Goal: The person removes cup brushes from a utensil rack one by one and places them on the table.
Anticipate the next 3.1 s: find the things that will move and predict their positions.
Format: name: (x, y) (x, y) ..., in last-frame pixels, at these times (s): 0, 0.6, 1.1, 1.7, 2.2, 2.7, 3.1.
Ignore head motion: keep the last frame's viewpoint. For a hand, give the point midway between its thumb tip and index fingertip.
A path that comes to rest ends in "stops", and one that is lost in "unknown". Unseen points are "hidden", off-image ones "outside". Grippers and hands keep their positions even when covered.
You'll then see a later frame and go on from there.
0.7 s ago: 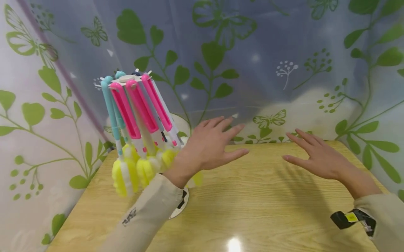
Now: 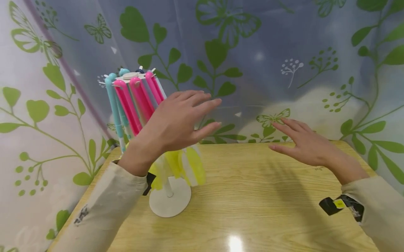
pink-handled yellow sponge brush: (158, 97) (158, 97) (158, 97) (158, 97) (158, 97) (158, 97) (171, 137)
white rotating utensil rack: (167, 188) (167, 188) (167, 188) (150, 142) (148, 145) stops
left hand: (219, 116) (183, 87) (145, 75) (141, 84) (138, 83) (136, 85) (136, 82)
right hand: (269, 135) (250, 132) (247, 135) (243, 138) (227, 131) (188, 129) (168, 125)

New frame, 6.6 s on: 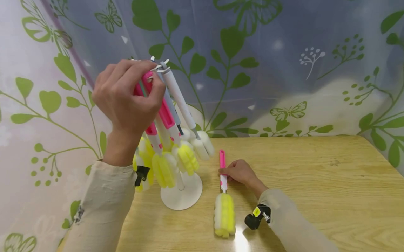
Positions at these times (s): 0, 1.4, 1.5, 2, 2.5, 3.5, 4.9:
white-handled white sponge brush: (189, 120) (189, 120) (189, 120) (189, 120) (194, 122) (218, 113) (241, 180)
left hand: (154, 72) (153, 70) (154, 70) (159, 69) (158, 68) (166, 70) (162, 75)
right hand: (222, 171) (231, 147) (229, 139) (200, 120) (191, 119) (211, 111) (238, 166)

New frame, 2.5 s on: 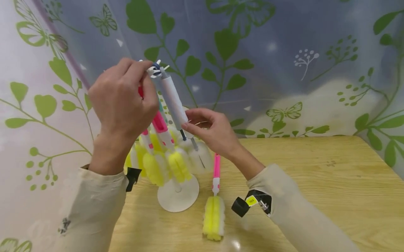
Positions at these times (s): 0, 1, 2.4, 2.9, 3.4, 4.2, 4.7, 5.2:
white-handled white sponge brush: (185, 126) (208, 117) (237, 182) (235, 190) stops
left hand: (150, 72) (158, 74) (154, 79) stops
right hand: (185, 122) (205, 113) (235, 167) (233, 176) (232, 177) (238, 176) (240, 165) (223, 144)

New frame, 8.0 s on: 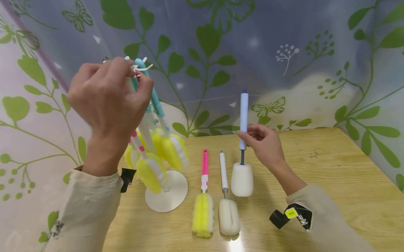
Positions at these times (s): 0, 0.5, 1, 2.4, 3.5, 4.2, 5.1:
lavender-handled white sponge brush: (243, 143) (249, 171) (246, 184) stops
teal-handled yellow sponge brush: (163, 123) (163, 123) (163, 123) (163, 123) (163, 123) (163, 123) (152, 131)
white rotating utensil rack: (148, 139) (148, 139) (147, 138) (146, 141) (145, 140) (143, 141) (139, 139)
left hand: (134, 79) (136, 74) (133, 75) (135, 74) (127, 83) (122, 79) (131, 81)
right hand: (240, 132) (246, 155) (241, 171) (244, 161) (223, 149) (198, 141) (159, 127)

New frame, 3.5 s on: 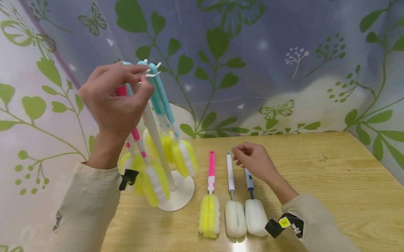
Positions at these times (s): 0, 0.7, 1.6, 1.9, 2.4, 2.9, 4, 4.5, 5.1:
teal-handled yellow sponge brush: (174, 128) (174, 128) (165, 132) (172, 130) (206, 118) (239, 123) (273, 174) (267, 181) (268, 182)
left hand: (141, 85) (138, 81) (146, 84) (149, 82) (144, 82) (145, 79) (148, 79) (148, 80) (145, 80)
right hand: (231, 150) (206, 142) (169, 128) (176, 126) (207, 117) (235, 120) (267, 164) (262, 172) (264, 170)

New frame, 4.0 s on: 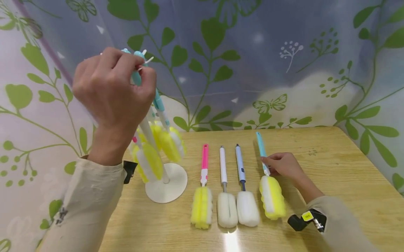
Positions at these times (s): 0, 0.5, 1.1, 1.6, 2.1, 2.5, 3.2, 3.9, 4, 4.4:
teal-handled yellow sponge brush: (266, 169) (260, 175) (261, 177) (250, 162) stops
teal-handled yellow sponge brush: (163, 118) (163, 118) (163, 118) (163, 118) (163, 118) (163, 118) (156, 122) (151, 117) (152, 115) (173, 110)
left hand: (139, 70) (139, 71) (136, 71) (137, 73) (134, 71) (129, 69) (122, 70) (122, 74) (123, 75) (131, 72)
right hand: (260, 158) (255, 166) (256, 165) (264, 152) (242, 140) (214, 132) (162, 120) (156, 117) (158, 115) (176, 112)

